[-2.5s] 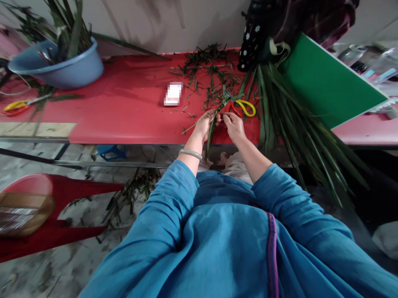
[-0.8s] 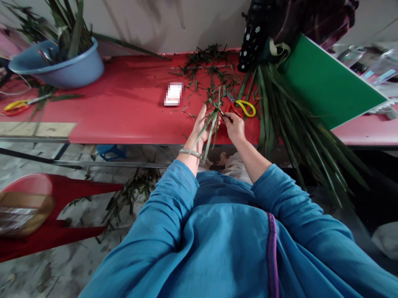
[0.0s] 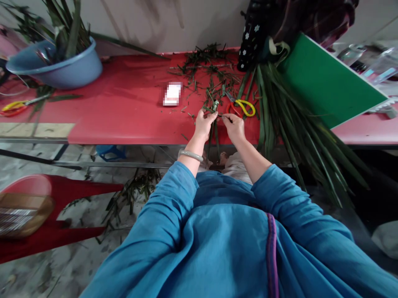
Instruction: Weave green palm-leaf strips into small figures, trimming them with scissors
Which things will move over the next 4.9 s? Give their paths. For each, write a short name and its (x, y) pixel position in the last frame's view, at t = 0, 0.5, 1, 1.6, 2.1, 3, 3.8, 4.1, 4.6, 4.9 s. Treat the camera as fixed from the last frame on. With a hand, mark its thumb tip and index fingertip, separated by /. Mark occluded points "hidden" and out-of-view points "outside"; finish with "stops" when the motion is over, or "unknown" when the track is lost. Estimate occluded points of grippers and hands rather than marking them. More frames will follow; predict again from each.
left hand: (217, 112)/(211, 110) (216, 118)/(214, 117) (214, 117)/(213, 120) unknown

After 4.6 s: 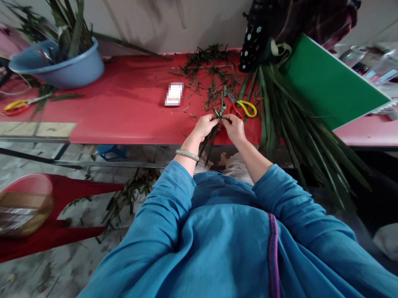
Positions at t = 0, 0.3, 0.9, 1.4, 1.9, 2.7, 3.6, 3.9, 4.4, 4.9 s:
woven green palm-leaf figure: (220, 118) (219, 118) (219, 118) (219, 117) (219, 117) (220, 117) (209, 114) (208, 112) (214, 106) (218, 92)
left hand: (220, 120)/(220, 122) (217, 121)/(219, 121) (217, 121)/(216, 123) (219, 119)/(215, 125) (219, 117)/(218, 124) (220, 119)/(218, 124) (208, 115)/(211, 119) (210, 115)/(212, 112) (214, 110)/(217, 108) (217, 94)/(218, 94)
right hand: (223, 120)/(220, 118) (222, 121)/(219, 119) (223, 120)/(221, 121) (223, 120)/(221, 122) (223, 120)/(221, 122) (224, 120)/(221, 121) (227, 118)/(227, 115) (223, 119)/(221, 119) (220, 122)/(217, 121) (220, 98)/(218, 102)

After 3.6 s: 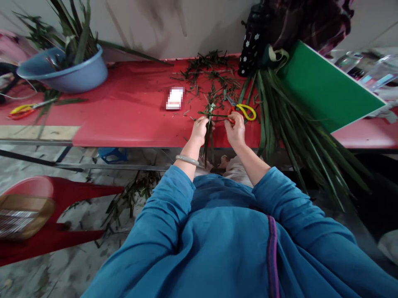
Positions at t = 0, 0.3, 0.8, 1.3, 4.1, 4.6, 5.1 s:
woven green palm-leaf figure: (210, 118) (208, 115) (214, 110) (218, 97) (155, 130) (150, 133) (114, 116)
left hand: (208, 119)/(212, 122) (210, 118)/(212, 116) (214, 114)/(217, 111) (217, 99)/(218, 99) (151, 134)/(153, 134) (152, 139)/(154, 138) (114, 178)/(116, 176)
right hand: (227, 122)/(226, 118) (223, 122)/(221, 122) (220, 125)/(217, 124) (220, 102)/(218, 106) outside/(190, 10) (144, 125)/(143, 121) (104, 117)/(103, 112)

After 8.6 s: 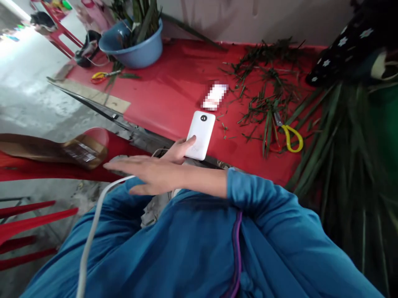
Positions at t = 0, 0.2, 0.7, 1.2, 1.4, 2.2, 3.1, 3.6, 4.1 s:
white power bank: (200, 135) (202, 140) (214, 141) (217, 138) (219, 137) (232, 127) (231, 159) (226, 164) hidden
white charging cable: (98, 207) (138, 206) (223, 231) (229, 236) (233, 234) (251, 238) (261, 239) (246, 239) hidden
left hand: (196, 137)/(200, 142) (199, 141)/(204, 146) (209, 141)/(211, 146) unknown
right hand: (128, 196)/(104, 184) (150, 195)/(147, 195) (246, 221)/(229, 207) (216, 176)/(213, 175) (240, 170)/(240, 174) (270, 158)/(259, 162) (270, 171)/(265, 173) (253, 171)/(252, 168) (280, 165)/(268, 156)

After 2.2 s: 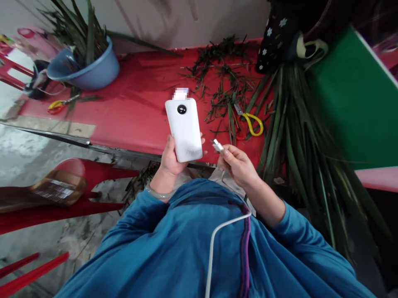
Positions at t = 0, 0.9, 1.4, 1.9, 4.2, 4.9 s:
white power bank: (184, 130) (191, 160) (190, 166) hidden (145, 167) (146, 138)
white charging cable: (216, 230) (210, 226) (206, 231) hidden (127, 198) (49, 156)
left hand: (172, 134)/(192, 129) (185, 176)/(190, 157) (185, 181)/(191, 162) unknown
right hand: (222, 151)/(218, 156) (221, 163)/(223, 164) (212, 165)/(214, 163) (234, 154)/(227, 148) (231, 191)/(224, 187) (210, 185)/(208, 182)

